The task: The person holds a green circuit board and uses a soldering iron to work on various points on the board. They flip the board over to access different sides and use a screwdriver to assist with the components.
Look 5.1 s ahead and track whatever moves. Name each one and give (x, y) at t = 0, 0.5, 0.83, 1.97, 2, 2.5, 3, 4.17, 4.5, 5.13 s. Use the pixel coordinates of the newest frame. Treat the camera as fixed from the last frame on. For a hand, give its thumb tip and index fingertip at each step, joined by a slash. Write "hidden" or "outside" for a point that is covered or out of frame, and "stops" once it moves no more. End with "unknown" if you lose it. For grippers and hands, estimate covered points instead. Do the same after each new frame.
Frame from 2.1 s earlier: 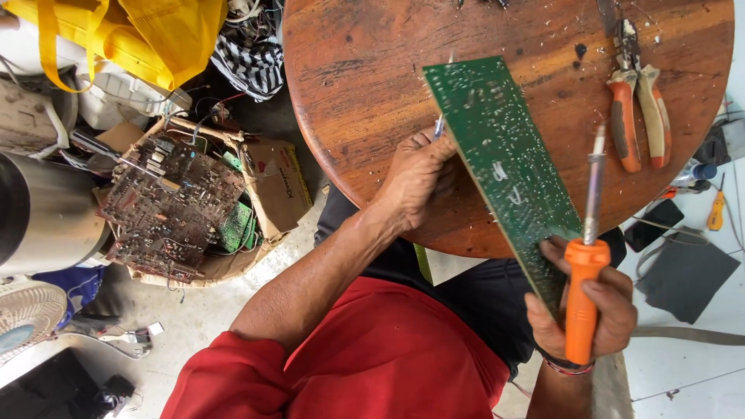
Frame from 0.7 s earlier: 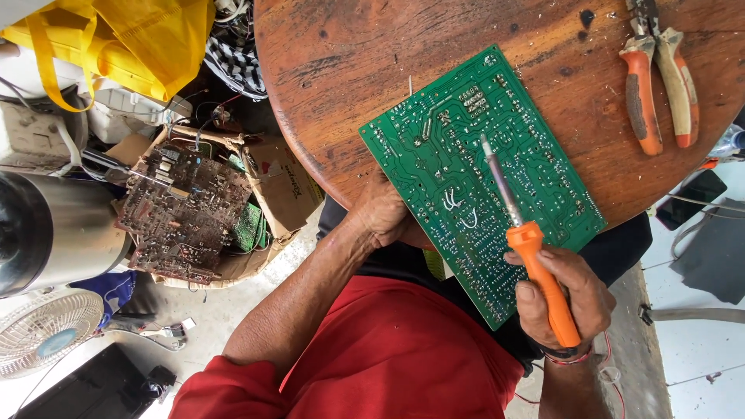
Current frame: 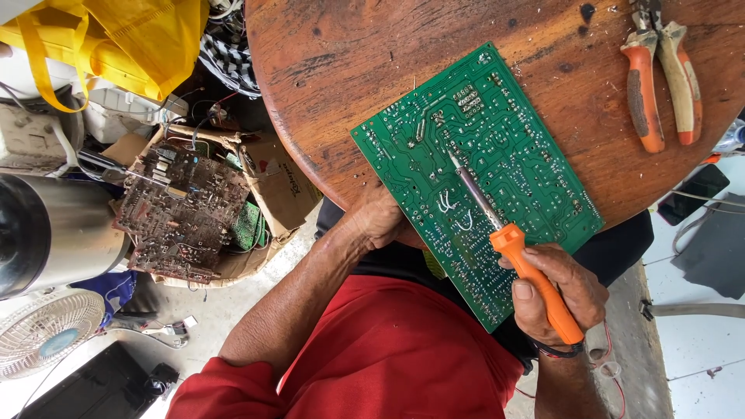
green circuit board: (476, 182) (475, 181) (473, 181) (469, 172) (468, 171) (477, 155) (476, 175) (482, 180) (476, 186) (458, 180)
orange-handled soldering iron: (508, 240) (510, 234) (516, 227) (509, 227) (508, 226) (530, 247) (469, 285) (549, 276) (521, 271) (489, 244)
right hand: (522, 281)/(529, 254) (530, 274)/(530, 244) (540, 262)/(538, 235) (534, 264)/(532, 238) (534, 263)/(531, 237) (521, 316)/(538, 286) (428, 313)/(461, 326) (485, 307)/(532, 320) (468, 304)/(510, 313) (499, 287)/(513, 259)

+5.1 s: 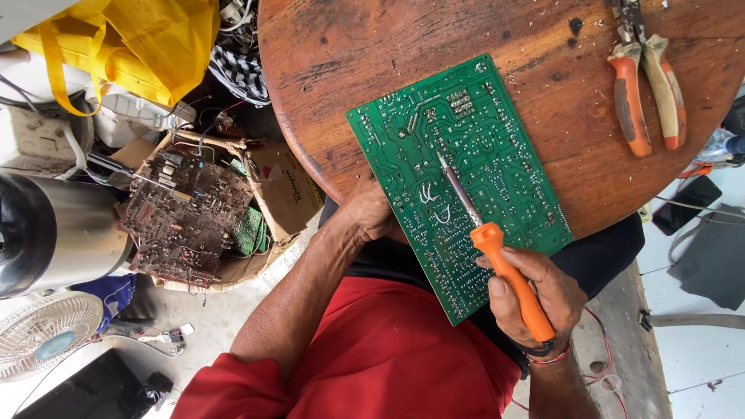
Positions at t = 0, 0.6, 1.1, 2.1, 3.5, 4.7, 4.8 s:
green circuit board: (458, 184) (457, 183) (455, 182) (452, 182) (454, 174) (455, 161) (454, 163)
orange-handled soldering iron: (487, 237) (484, 227) (500, 216) (507, 208) (546, 243) (432, 242) (424, 234)
small blue-handled screwdriver: hidden hidden hidden hidden (368, 104) (288, 158) (292, 162)
left hand: (371, 175)/(364, 177) (369, 173)/(363, 174) (366, 173)/(361, 173) (408, 154)/(402, 151) (401, 131)/(398, 120) (308, 167)/(319, 161) (315, 164)/(324, 162)
right hand: (497, 279)/(510, 252) (495, 270)/(505, 242) (523, 250)/(520, 224) (529, 255)/(527, 219) (509, 296)/(527, 292) (400, 286)/(418, 276) (409, 271)/(407, 264)

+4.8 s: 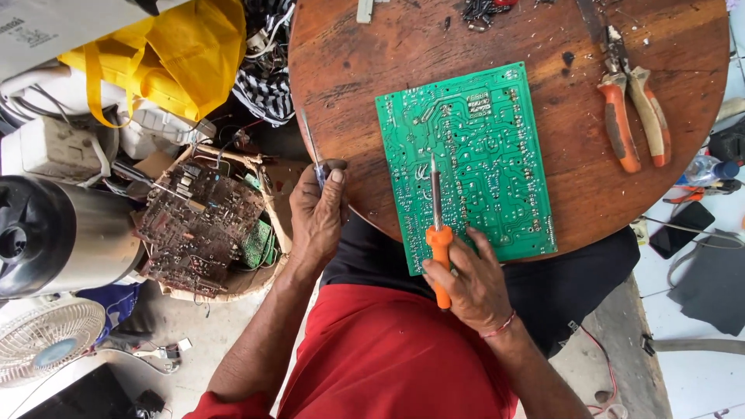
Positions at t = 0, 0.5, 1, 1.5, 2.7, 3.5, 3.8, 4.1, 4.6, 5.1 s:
green circuit board: (467, 171) (517, 161) (548, 172) (536, 171) (520, 192) (514, 211) (503, 219) (491, 224) (425, 216) (427, 199)
orange-handled soldering iron: (439, 235) (610, 266) (730, 225) (710, 218) (678, 237) (643, 257) (623, 268) (609, 278) (492, 311) (439, 295)
small blue-handled screwdriver: (319, 165) (339, 157) (353, 183) (395, 166) hidden hidden hidden hidden (321, 188) (313, 194)
left hand: (341, 167)/(347, 167) (340, 174)/(359, 163) (355, 190)/(357, 177) (399, 176)/(401, 156) (433, 147)/(416, 114) (467, 91)/(483, 78) (445, 98)/(465, 88) (420, 118)/(440, 101) (305, 178)/(310, 164) (335, 179)/(327, 179)
right hand: (423, 271)/(423, 262) (550, 284)/(573, 302) (678, 265)/(705, 268) (671, 262)/(695, 264) (629, 292)/(669, 294) (595, 296)/(636, 307) (610, 321)/(589, 292) (563, 328)/(587, 317) (476, 344)/(479, 352) (439, 318)/(431, 326)

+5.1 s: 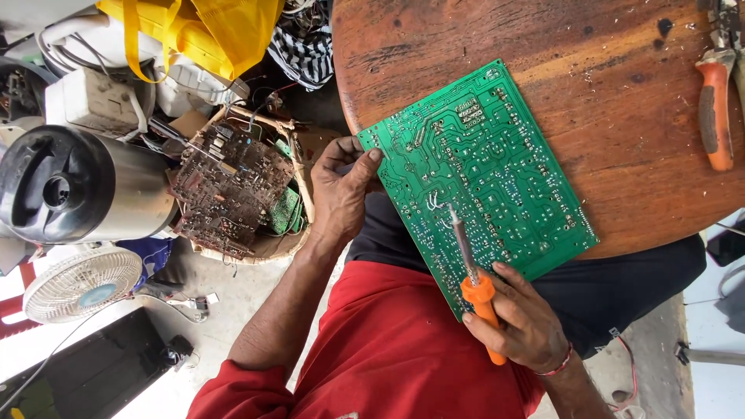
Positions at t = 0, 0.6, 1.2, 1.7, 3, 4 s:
green circuit board: (475, 180) (485, 177) (489, 173) stops
orange-handled soldering iron: (477, 285) (509, 230) (502, 221) (500, 219) (505, 220) (495, 220)
small blue-handled screwdriver: (352, 166) (367, 166) stops
left hand: (376, 151)/(367, 151) (389, 156)/(377, 156) (392, 151)/(382, 150) stops
right hand: (474, 308)/(467, 317) (513, 268)/(521, 248) (510, 254)/(516, 233) (509, 253)/(512, 232) (517, 249)/(517, 231) (504, 253)/(505, 234)

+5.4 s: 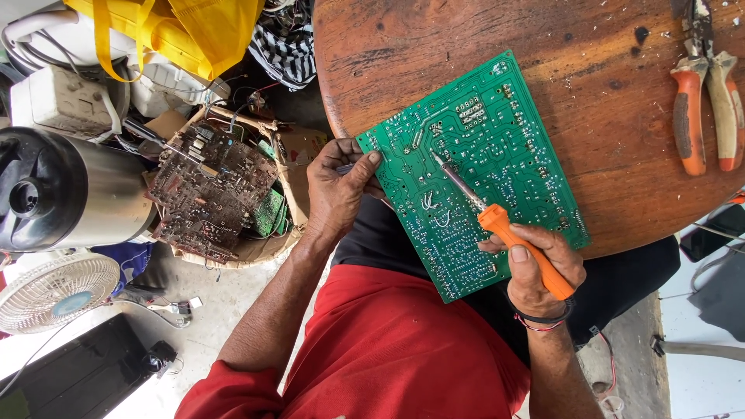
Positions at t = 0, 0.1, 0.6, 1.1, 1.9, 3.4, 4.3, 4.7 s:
orange-handled soldering iron: (492, 218) (491, 219) (478, 215) (477, 197) (491, 193) (475, 197) stops
right hand: (514, 245)/(512, 225) (511, 246)/(511, 227) (492, 247)/(496, 229) (496, 225)/(496, 206) (519, 217)/(515, 198) (489, 226)/(491, 208) (491, 231)/(493, 212) (493, 231)/(494, 213)

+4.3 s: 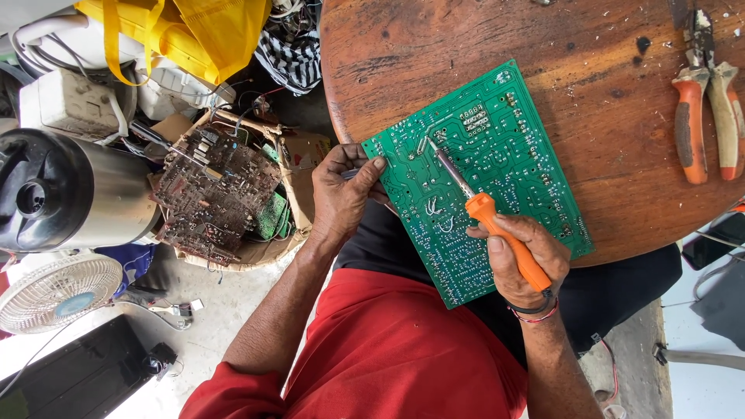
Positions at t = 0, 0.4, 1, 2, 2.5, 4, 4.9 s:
green circuit board: (477, 183) (477, 182) (475, 190) (557, 189) (567, 179) (524, 178) (531, 175)
orange-handled soldering iron: (481, 206) (480, 208) (505, 222) (702, 266) (719, 245) (638, 254) (693, 254)
small blue-handled screwdriver: (354, 172) (354, 172) hidden (418, 150) (473, 112) hidden (395, 151)
left hand: (380, 158)/(372, 158) (379, 158)/(372, 158) (376, 159)/(369, 159) (421, 155)/(408, 132) (481, 120)/(474, 81) (430, 120)/(438, 123) (381, 156)/(373, 124)
right hand: (493, 237)/(495, 219) (495, 238)/(496, 219) (505, 261)/(513, 235) (608, 306)/(687, 309) (633, 297)/(706, 291) (566, 301)/(621, 300) (602, 304)/(678, 307)

